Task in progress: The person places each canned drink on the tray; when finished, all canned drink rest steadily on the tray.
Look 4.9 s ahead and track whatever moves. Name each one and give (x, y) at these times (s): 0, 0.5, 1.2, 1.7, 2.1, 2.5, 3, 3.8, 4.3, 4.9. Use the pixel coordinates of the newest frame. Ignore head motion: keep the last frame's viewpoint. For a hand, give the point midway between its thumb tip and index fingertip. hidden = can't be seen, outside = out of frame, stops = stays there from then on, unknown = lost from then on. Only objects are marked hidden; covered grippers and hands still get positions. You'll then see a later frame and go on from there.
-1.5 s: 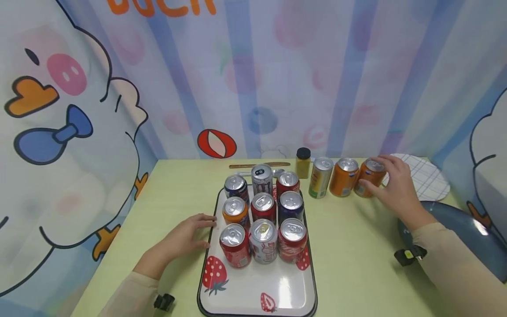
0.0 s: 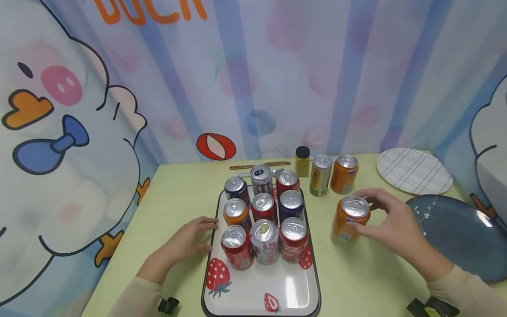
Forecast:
orange soda can: (350, 218) (317, 257) (245, 289) (241, 286) stops
orange soda can: (344, 174) (344, 174) (344, 174) (344, 174) (344, 174) (344, 174) (344, 174) (348, 181) (338, 223) (304, 265)
right hand: (343, 205) (309, 244) (241, 277) (238, 274) (270, 249) (318, 200) (342, 168) (345, 173) (334, 212) (301, 253)

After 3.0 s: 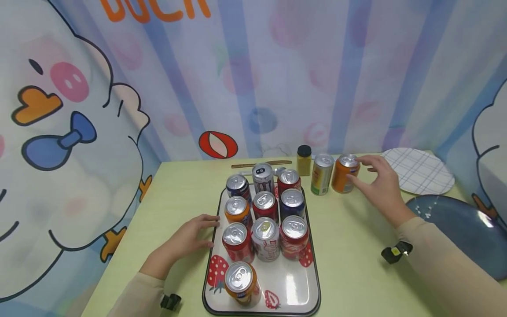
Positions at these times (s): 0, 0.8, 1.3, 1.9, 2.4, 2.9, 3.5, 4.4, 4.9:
orange soda can: (345, 173) (350, 180) (339, 222) (305, 262) (275, 280) stops
slim yellow-green can: (322, 174) (322, 174) (322, 174) (322, 174) (322, 174) (322, 174) (322, 174) (323, 172) (331, 208)
right hand: (343, 168) (346, 172) (335, 210) (301, 251) (274, 267) (286, 243) (319, 176) (320, 161) (327, 193)

